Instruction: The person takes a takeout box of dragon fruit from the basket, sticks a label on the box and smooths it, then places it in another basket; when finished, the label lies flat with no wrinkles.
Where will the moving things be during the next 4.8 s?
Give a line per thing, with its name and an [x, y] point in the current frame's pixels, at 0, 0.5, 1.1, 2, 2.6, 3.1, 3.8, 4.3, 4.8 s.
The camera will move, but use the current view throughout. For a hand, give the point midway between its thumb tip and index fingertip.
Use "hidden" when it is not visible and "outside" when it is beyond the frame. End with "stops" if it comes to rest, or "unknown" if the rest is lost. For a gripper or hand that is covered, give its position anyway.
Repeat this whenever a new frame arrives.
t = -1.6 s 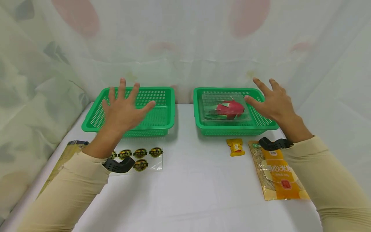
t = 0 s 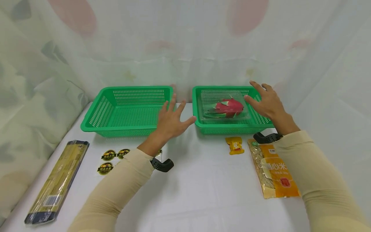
left hand: [186, 108] [193, 111] [201, 114] stops
right hand: [246, 88] [243, 89] [239, 92] [237, 98] [233, 101] [234, 103] [235, 99] [238, 97] [245, 94]

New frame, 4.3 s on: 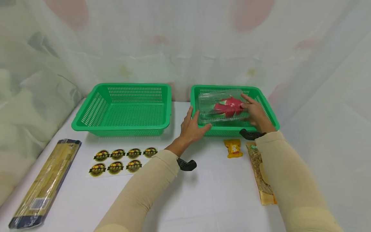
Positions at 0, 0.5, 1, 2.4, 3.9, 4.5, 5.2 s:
clear plastic box of dragon fruit: [223, 107] [227, 104] [233, 101] [229, 99] [210, 120] [202, 137] [199, 151]
left hand: [200, 116] [200, 116] [200, 115] [195, 91] [174, 119] [168, 140] [168, 153]
right hand: [238, 98] [246, 95] [255, 92] [255, 85] [240, 115] [233, 135] [227, 152]

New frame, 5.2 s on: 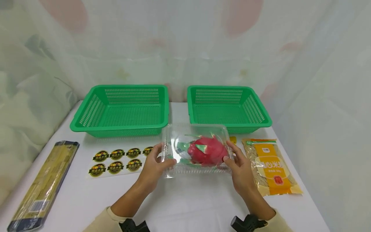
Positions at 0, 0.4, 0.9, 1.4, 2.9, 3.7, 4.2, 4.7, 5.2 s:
clear plastic box of dragon fruit: [196, 149] [197, 154] [196, 156] stops
left hand: [166, 152] [167, 156] [167, 158] [168, 159] [133, 153] [107, 151] [93, 150] [89, 152] [93, 155]
right hand: [222, 149] [220, 153] [219, 155] stops

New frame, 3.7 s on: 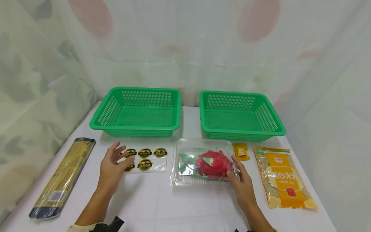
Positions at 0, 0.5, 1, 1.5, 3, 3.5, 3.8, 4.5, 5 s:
round black and gold label: [115, 154] [115, 154] [115, 154] [115, 154] [111, 153] [110, 152] [110, 152] [109, 150] [107, 150]
left hand: [121, 149] [108, 148] [105, 149] [108, 152] [103, 151] stops

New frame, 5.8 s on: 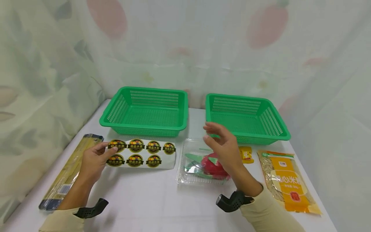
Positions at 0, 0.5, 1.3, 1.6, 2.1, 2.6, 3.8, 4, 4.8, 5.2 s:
round black and gold label: [117, 146] [115, 146] [116, 146] [116, 146] [115, 147] [115, 147] [115, 147] [115, 148] [135, 142] [144, 142]
left hand: [112, 148] [109, 149] [111, 148] [110, 148] [110, 148] [110, 147] [104, 143] [106, 145] [113, 148] [112, 148]
right hand: [202, 131] [164, 123] [127, 130] [117, 134] [114, 140] [112, 142] [112, 142] [114, 142] [133, 137] [142, 137]

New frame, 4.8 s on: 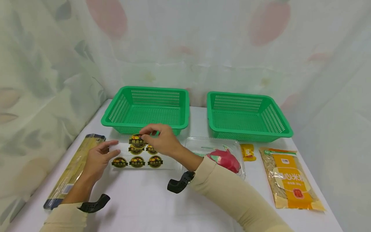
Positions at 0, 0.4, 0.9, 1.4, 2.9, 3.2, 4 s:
round black and gold label: [137, 141] [146, 141] [158, 140] [172, 141] [201, 144] [204, 145] [208, 145]
left hand: [115, 147] [115, 147] [115, 148] [115, 149] [171, 134] [182, 137] [188, 154]
right hand: [135, 136] [144, 136] [156, 135] [170, 135] [199, 139] [201, 140] [205, 140]

